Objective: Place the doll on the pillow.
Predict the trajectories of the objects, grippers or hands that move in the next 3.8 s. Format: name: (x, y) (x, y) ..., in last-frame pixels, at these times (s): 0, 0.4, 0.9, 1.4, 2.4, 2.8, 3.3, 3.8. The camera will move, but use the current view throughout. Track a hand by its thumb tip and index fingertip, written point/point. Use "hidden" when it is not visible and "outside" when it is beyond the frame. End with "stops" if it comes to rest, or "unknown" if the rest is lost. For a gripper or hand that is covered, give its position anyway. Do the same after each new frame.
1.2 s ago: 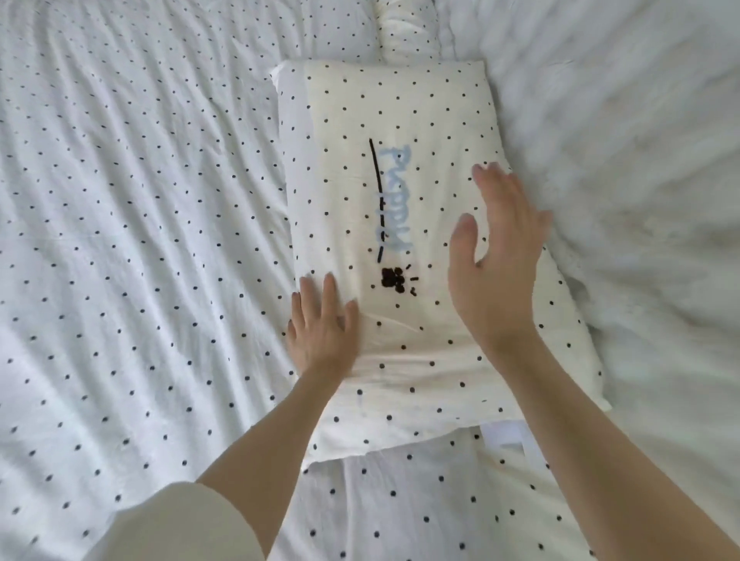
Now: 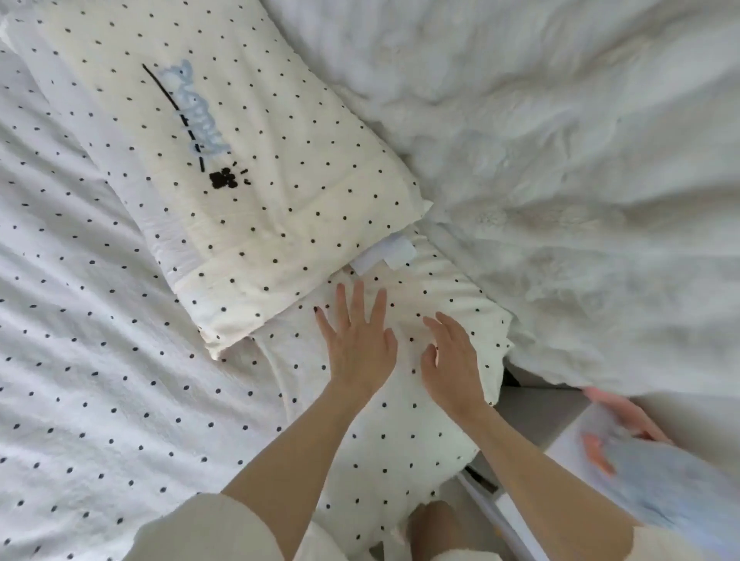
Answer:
fluffy blue plush doll with pink limbs: (665, 484) (665, 484) (577, 448) (487, 291) (433, 251) (427, 218) (433, 234) (427, 246)
left hand: (384, 334)/(378, 302) (506, 388)/(511, 343) (521, 378)/(503, 348) (516, 225)/(496, 246) (414, 227)/(406, 223) (412, 134)/(400, 184) (387, 244)/(385, 214) (367, 235)/(362, 198)
right hand: (433, 345)/(425, 318) (640, 481)/(661, 457) (652, 455)/(653, 466) (587, 246)/(574, 249) (463, 206)/(465, 194) (450, 154)/(456, 165) (433, 203)/(441, 185) (421, 249)/(425, 210)

